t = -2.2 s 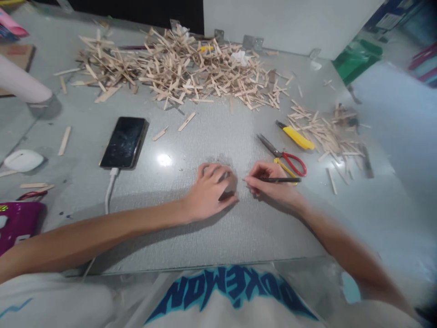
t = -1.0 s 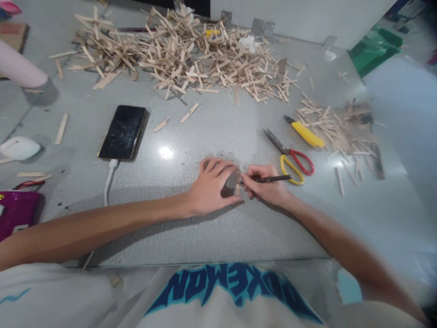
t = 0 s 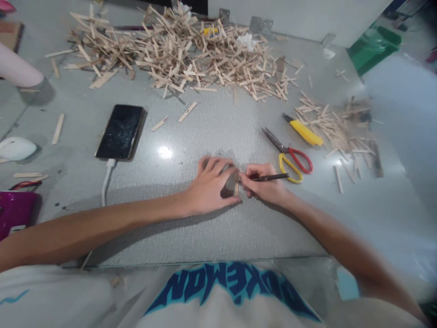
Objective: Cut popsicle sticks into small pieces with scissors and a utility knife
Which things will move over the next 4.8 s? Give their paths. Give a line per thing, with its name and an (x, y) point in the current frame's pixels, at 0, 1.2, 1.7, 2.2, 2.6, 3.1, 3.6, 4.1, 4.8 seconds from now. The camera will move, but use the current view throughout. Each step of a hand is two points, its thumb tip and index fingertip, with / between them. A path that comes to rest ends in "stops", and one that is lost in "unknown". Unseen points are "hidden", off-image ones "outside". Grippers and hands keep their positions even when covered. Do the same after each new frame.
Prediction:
black pen: (265, 178) (276, 176) (266, 178) stops
left hand: (241, 202)/(239, 173) (235, 182)/(237, 167) (241, 201)/(239, 172) stops
right hand: (234, 176)/(249, 186) (240, 171)/(252, 178) (233, 175)/(248, 185) (233, 175)/(248, 185) (233, 177)/(249, 187) stops

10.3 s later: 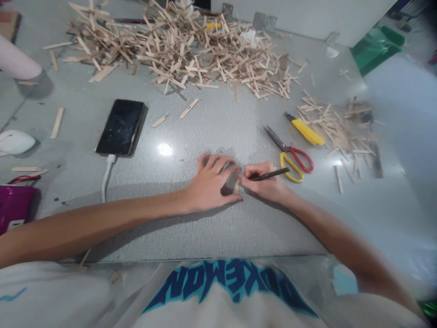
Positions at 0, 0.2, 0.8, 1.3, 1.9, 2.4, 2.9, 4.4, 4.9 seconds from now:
black pen: (265, 175) (279, 171) (249, 142) (244, 140) stops
yellow utility knife: (305, 131) (305, 131) (305, 131) (306, 132) (340, 147) (282, 183) (281, 185) (277, 194) (277, 196)
small popsicle stick piece: (236, 188) (237, 187) (235, 183) (236, 185) hidden hidden (240, 179) stops
left hand: (241, 199)/(240, 170) (241, 198)/(240, 169) (239, 194)/(239, 170) (239, 193)/(239, 170) (229, 182)/(233, 181) (226, 196)/(243, 182) (231, 201)/(249, 182) (237, 210)/(248, 185) (236, 208)/(246, 184)
right hand: (237, 177)/(254, 185) (246, 163)/(251, 166) (271, 136)/(255, 115) (311, 128)/(293, 127) (300, 132)/(290, 135) (245, 173)/(248, 176) (245, 173)/(246, 177) (244, 175)/(248, 182) (245, 177)/(246, 182)

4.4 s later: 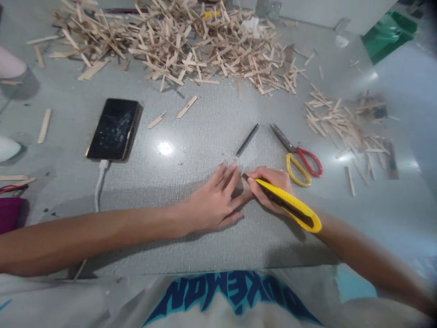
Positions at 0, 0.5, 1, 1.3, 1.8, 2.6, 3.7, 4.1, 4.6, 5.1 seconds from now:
yellow utility knife: (285, 201) (285, 204) (290, 206) (297, 200) (288, 197) stops

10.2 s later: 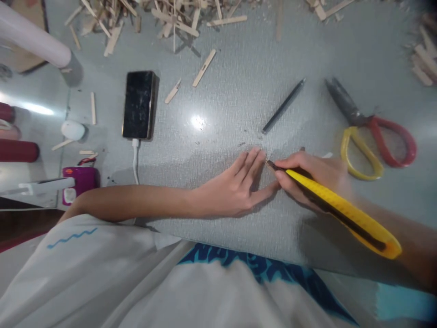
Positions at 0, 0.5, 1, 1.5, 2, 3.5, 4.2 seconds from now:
yellow utility knife: (338, 208) (339, 203) (332, 195) (330, 194) (326, 195) (331, 196) (340, 189)
left hand: (258, 198)/(278, 181) (259, 200)/(281, 180) (257, 196)/(280, 177) (257, 196)/(279, 177) (256, 195)/(280, 177) (255, 194)/(280, 174) (252, 180)/(274, 164)
right hand: (274, 174)/(274, 175) (276, 171)/(276, 172) (275, 169)/(277, 169) (275, 169)/(275, 170) (274, 169)/(275, 171) (278, 168)/(283, 180) (287, 160)/(286, 159)

